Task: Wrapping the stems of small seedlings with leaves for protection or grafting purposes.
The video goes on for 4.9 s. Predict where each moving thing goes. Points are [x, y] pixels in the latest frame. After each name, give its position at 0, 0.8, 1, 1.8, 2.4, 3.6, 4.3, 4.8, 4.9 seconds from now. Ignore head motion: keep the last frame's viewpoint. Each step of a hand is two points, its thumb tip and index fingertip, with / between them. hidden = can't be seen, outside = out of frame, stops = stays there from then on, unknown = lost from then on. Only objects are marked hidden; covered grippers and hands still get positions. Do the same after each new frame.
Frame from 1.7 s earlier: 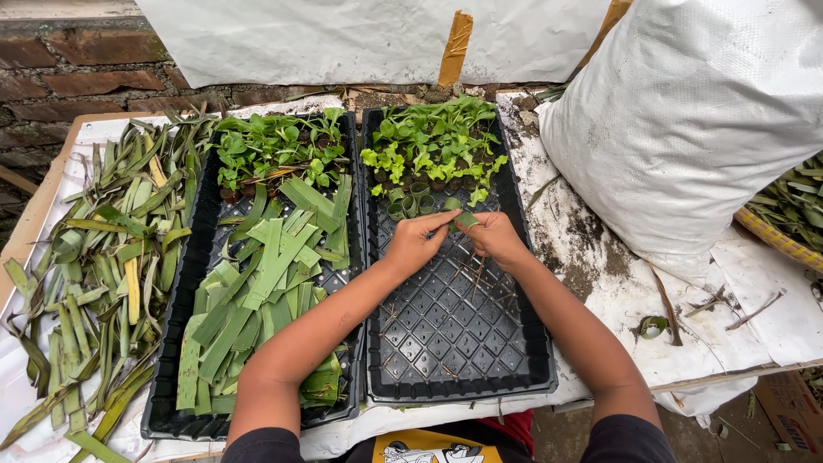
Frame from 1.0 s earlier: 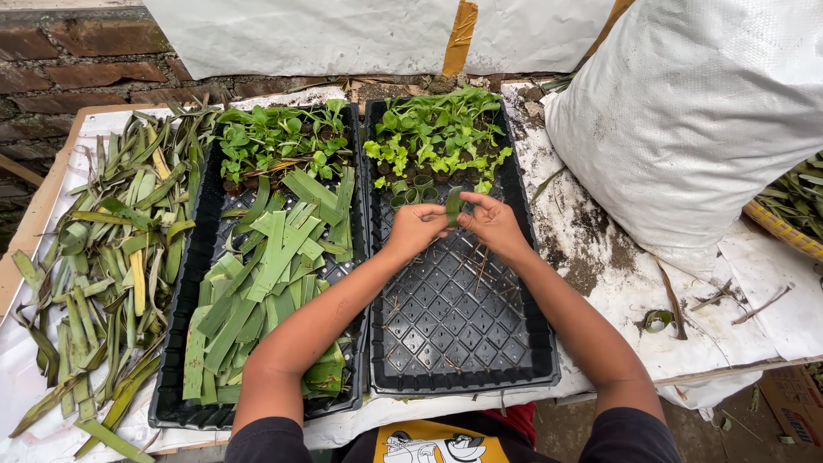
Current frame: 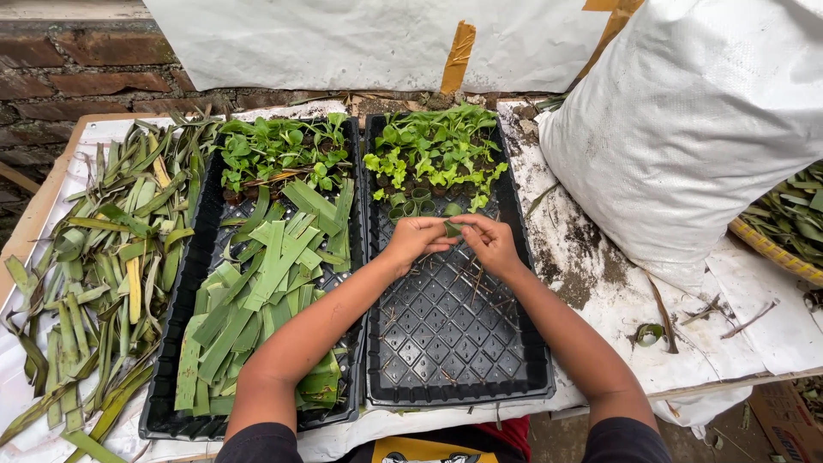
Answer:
green leaf strip: [453, 229] [450, 226] [449, 226] [450, 224] [446, 225] [460, 221] [452, 222] [455, 216] [458, 211]
left hand: [451, 225]/[453, 222] [446, 225]/[447, 215] [447, 223]/[447, 216] [445, 224]/[449, 209] [438, 227]/[446, 213] [453, 223]/[461, 205] [448, 219]/[453, 207] [436, 215]/[441, 203] [435, 217]/[441, 209]
right hand: [460, 229]/[450, 220] [451, 233]/[460, 234] [449, 236]/[458, 233] [455, 226]/[459, 224] [451, 235]/[456, 235] [467, 225]/[465, 224] [458, 226]/[458, 228] [459, 223]/[461, 223] [462, 220]/[464, 220]

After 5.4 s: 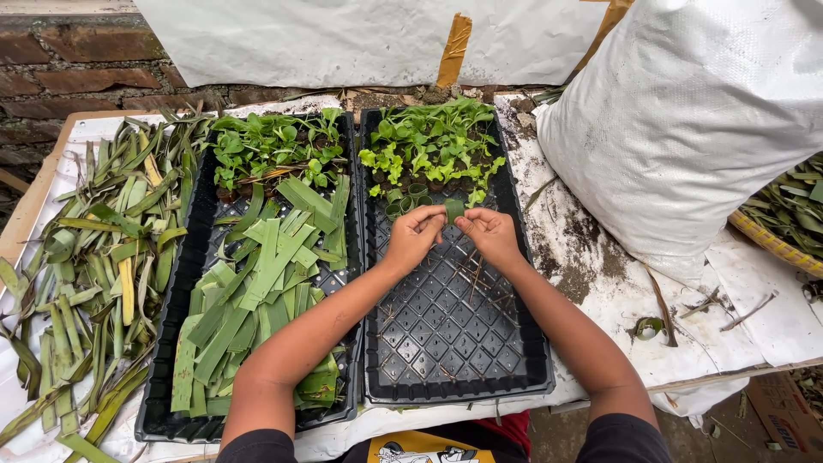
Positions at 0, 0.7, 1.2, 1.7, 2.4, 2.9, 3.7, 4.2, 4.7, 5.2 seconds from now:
green leaf strip: [454, 210] [447, 217] [447, 214] [447, 212] [446, 215] [452, 214] [445, 219] [447, 225] [452, 230] [446, 235]
left hand: [441, 218]/[450, 206] [444, 213]/[443, 214] [444, 211]/[442, 212] [439, 204]/[439, 210] [441, 208]/[439, 214] [439, 210]/[448, 199] [442, 221]/[442, 215] [441, 222]/[444, 215] [453, 237]/[452, 235] [452, 232]/[449, 219]

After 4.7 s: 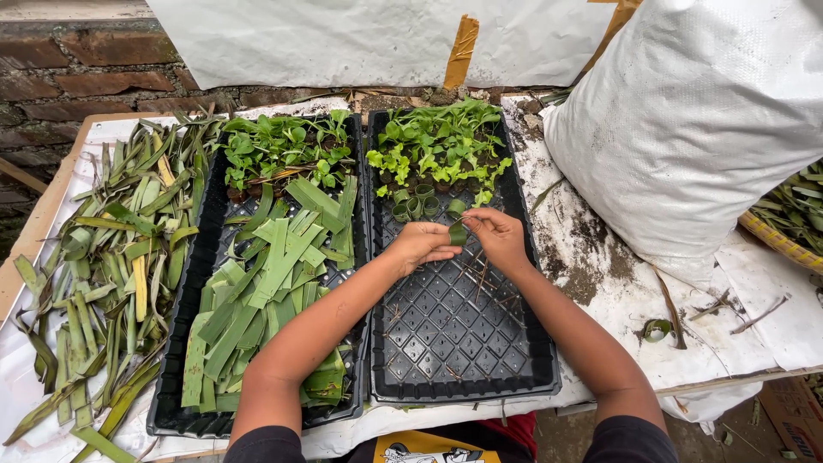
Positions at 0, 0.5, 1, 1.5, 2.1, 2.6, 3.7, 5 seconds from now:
green leaf strip: [458, 230] [451, 235] [474, 221] [480, 224] [475, 223] [477, 220] [453, 224] [450, 215]
left hand: [459, 238]/[457, 235] [458, 232]/[455, 220] [466, 248]/[479, 221] [466, 264]/[490, 244] [477, 261]/[482, 262] [471, 247]/[477, 256] [452, 222]/[459, 224] [454, 212]/[462, 211]
right hand: [464, 215]/[463, 211] [465, 219]/[464, 216] [499, 196]/[496, 198] [504, 196]/[499, 197] [491, 201]/[485, 200] [492, 200]/[489, 200] [463, 232]/[460, 230] [453, 233]/[456, 235]

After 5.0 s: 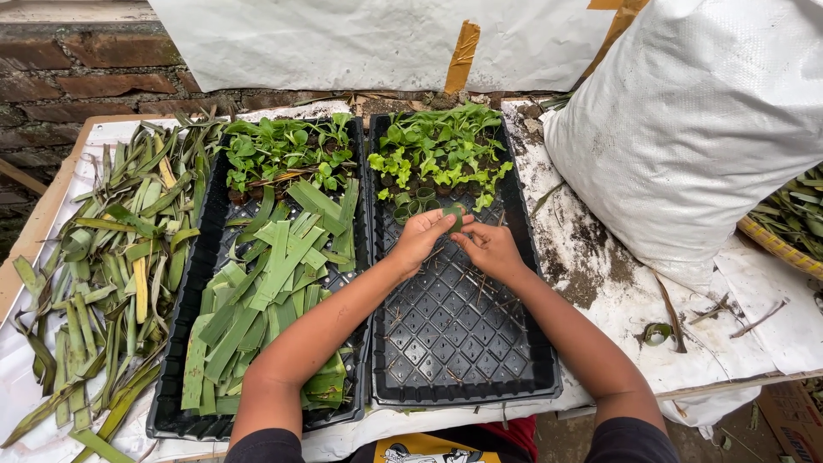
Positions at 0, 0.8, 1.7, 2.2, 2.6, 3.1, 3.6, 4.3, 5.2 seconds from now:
green leaf strip: [454, 219] [450, 227] [462, 226] [460, 232] [460, 243] [471, 223] [465, 215] [457, 223] [467, 224]
left hand: [458, 215]/[466, 214] [454, 212]/[463, 216] [455, 231]/[466, 228] [462, 243]/[461, 243] [461, 253]/[462, 248] [453, 249]/[465, 240] [455, 223]/[450, 205] [457, 223]/[451, 218] [463, 224]/[464, 201]
right hand: [456, 236]/[460, 239] [463, 222]/[456, 217] [468, 224]/[461, 217] [464, 227]/[469, 234] [463, 242]/[465, 246] [474, 219]/[475, 223] [476, 216]/[475, 220] [463, 228]/[462, 229] [475, 225]/[470, 228]

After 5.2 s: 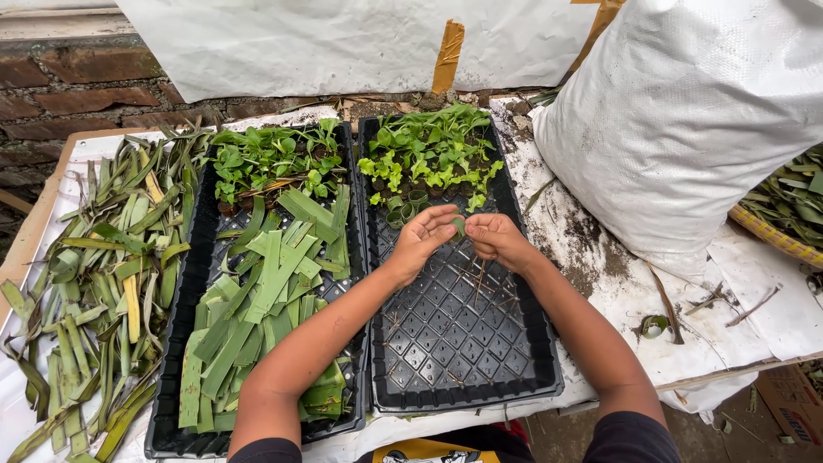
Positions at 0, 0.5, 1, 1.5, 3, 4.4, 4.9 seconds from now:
green leaf strip: [459, 226] [455, 225] [456, 218] [452, 228] [461, 233] [448, 241] [442, 252]
left hand: [454, 227]/[454, 204] [453, 227]/[453, 206] [443, 227]/[439, 211] [440, 227]/[444, 221] [463, 246]/[462, 218] [445, 237]/[458, 228] [457, 246]/[441, 245]
right hand: [467, 227]/[462, 230] [464, 227]/[459, 230] [466, 220]/[464, 223] [461, 227]/[456, 231] [470, 231]/[464, 233] [452, 239]/[451, 244] [448, 252]/[448, 257]

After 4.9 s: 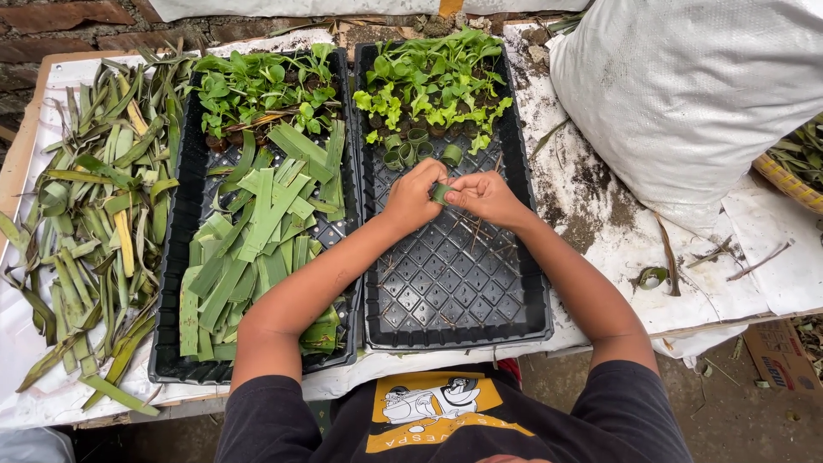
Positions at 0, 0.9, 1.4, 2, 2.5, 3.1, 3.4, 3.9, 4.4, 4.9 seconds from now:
green leaf strip: [441, 194] [451, 167] [448, 170] [456, 174] [445, 162] [443, 146] [445, 184] [441, 163] [456, 195] [456, 203]
left hand: [457, 188]/[440, 187] [447, 162]/[455, 163] [443, 162]/[455, 172] [454, 175]/[464, 176] [444, 170]/[451, 163] [436, 162]/[448, 164] [445, 185]/[452, 163] [421, 171]/[419, 147] [444, 170]/[438, 139] [450, 172]/[452, 161]
right hand: [447, 194]/[447, 200] [455, 174]/[454, 180] [464, 164]/[460, 160] [463, 166]/[455, 159] [467, 164]/[462, 156] [467, 174]/[463, 151] [458, 182]/[449, 153] [455, 181]/[445, 179] [453, 179]/[452, 181] [456, 175]/[457, 169]

